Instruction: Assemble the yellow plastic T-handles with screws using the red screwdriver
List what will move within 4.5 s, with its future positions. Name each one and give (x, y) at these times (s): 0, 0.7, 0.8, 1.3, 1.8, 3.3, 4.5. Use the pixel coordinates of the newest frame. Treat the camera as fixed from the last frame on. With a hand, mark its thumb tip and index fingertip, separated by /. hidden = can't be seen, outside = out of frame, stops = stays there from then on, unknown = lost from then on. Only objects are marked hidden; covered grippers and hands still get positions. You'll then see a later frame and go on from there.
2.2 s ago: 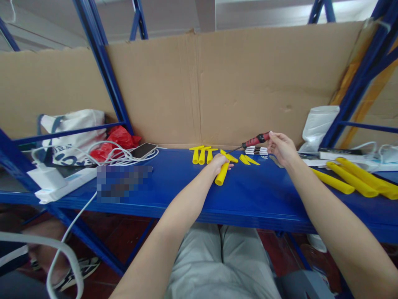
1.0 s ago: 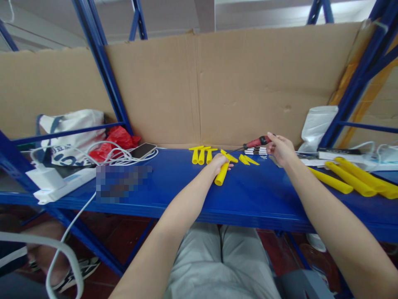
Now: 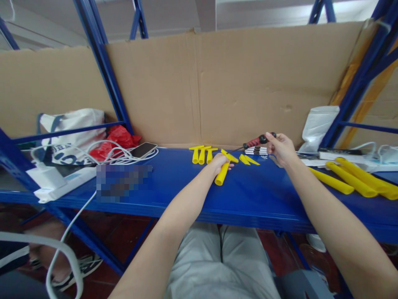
red and black screwdriver: (254, 142) (255, 142) (256, 142) (256, 149) (247, 162) (247, 166) (247, 166)
left hand: (230, 162)/(232, 156) (231, 161)/(231, 155) (230, 161)/(231, 155) (228, 159)/(225, 150) (228, 159)/(227, 149) (221, 155)/(225, 149) (229, 144)/(233, 149)
right hand: (265, 132)/(272, 138) (267, 131)/(274, 137) (267, 130)/(275, 137) (266, 133)/(274, 139) (258, 156)/(263, 161) (255, 149)/(253, 146) (240, 147)/(233, 144)

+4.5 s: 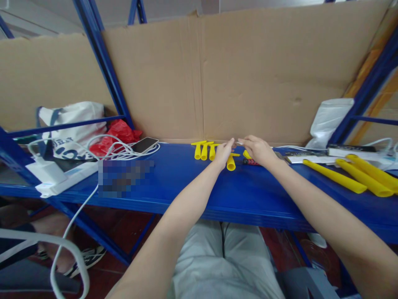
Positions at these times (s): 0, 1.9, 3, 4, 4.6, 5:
yellow plastic T-handle: (231, 162) (227, 165) (214, 152) (240, 152) (244, 160) (252, 158)
black and white packaging card: hidden (245, 136) (246, 134) (232, 141) (236, 139) (240, 136)
left hand: (233, 139)/(238, 144) (233, 157)/(229, 150) (208, 141)/(202, 140) (220, 137)/(225, 136) (229, 140)/(232, 137) (226, 131)/(233, 134)
right hand: (245, 142)/(237, 139) (254, 134)/(256, 138) (259, 131)/(259, 134) (245, 141)/(246, 144) (246, 139)/(248, 143) (250, 139)/(252, 141)

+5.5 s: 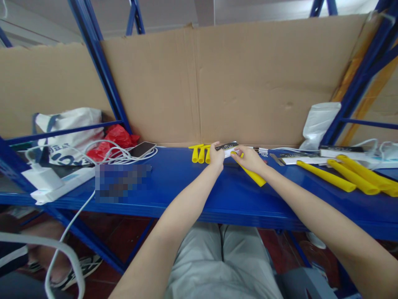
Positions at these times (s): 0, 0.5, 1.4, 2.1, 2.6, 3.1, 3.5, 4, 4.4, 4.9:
yellow plastic T-handle: (248, 170) (251, 164) (321, 166) (324, 168) stops
black and white packaging card: (228, 149) (234, 141) (301, 155) (304, 154) stops
yellow plastic T-handle: (208, 154) (208, 154) (208, 154) (208, 154) (209, 151) (225, 148) (241, 145) (249, 148) (242, 151) (223, 162)
left hand: (222, 151)/(218, 140) (223, 146)/(215, 139) (226, 150)/(218, 143) (230, 154)/(233, 151) (221, 161)/(218, 151) unknown
right hand: (233, 154)/(233, 150) (240, 154)/(234, 150) (311, 160)/(305, 159) (284, 153)/(287, 156) (266, 157)/(265, 161) (262, 158)/(260, 161) (260, 151)/(262, 140) (265, 144)/(265, 137) (256, 151)/(252, 143) (245, 160)/(238, 152)

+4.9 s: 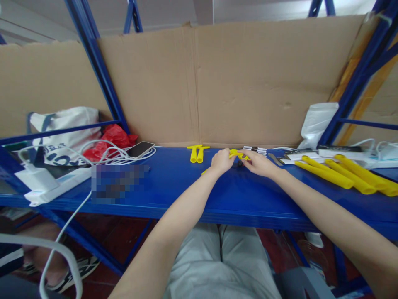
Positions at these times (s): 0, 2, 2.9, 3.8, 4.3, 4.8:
flat metal blade: (275, 159) (275, 159) hidden (273, 158) (258, 148) (243, 149)

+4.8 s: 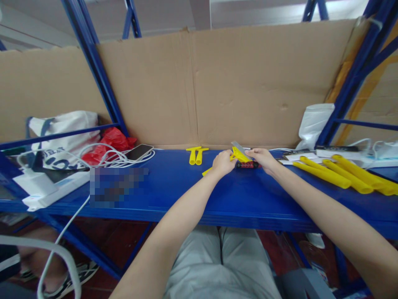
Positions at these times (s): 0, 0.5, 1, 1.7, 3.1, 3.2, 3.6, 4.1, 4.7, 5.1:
flat metal blade: (241, 150) (239, 150) (240, 149) (241, 151) (245, 158) (243, 158) (239, 157) (239, 157) (234, 153) (239, 157)
left hand: (236, 159)/(234, 156) (236, 159)/(236, 150) (235, 157)/(240, 150) (236, 158)/(242, 152) (238, 162)/(243, 155) (236, 162)/(240, 155) (233, 161)/(237, 154) (233, 162)/(237, 154) (228, 157)/(230, 149) (232, 161)/(235, 153)
right hand: (242, 150)/(247, 156) (241, 152)/(246, 157) (242, 152)/(245, 156) (243, 156)/(246, 157) (254, 152)/(253, 153) (255, 156)/(253, 157) (252, 159)/(248, 162) (252, 161)/(253, 162) (253, 162)/(252, 165) (254, 160)/(253, 162)

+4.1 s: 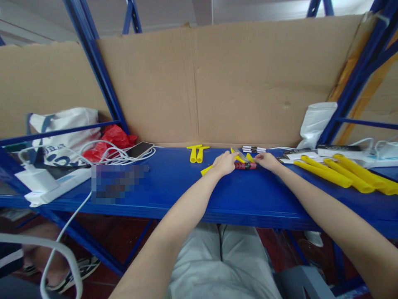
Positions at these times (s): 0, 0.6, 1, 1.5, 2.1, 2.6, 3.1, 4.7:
small yellow clamp plate: (250, 157) (249, 156) (249, 155) (262, 144) (249, 151) (246, 153) stops
left hand: (234, 160)/(238, 153) (229, 155)/(231, 148) (233, 159)/(236, 152) (235, 160)/(239, 153) (236, 161)/(239, 151) (239, 160)/(241, 151) (239, 160)/(242, 153) (239, 159)/(242, 156)
right hand: (253, 159)/(253, 161) (253, 161)/(253, 164) (254, 159)/(254, 160) (264, 139)/(261, 141) (246, 148)/(247, 149) (242, 148)/(244, 151) (241, 148)/(244, 152) unknown

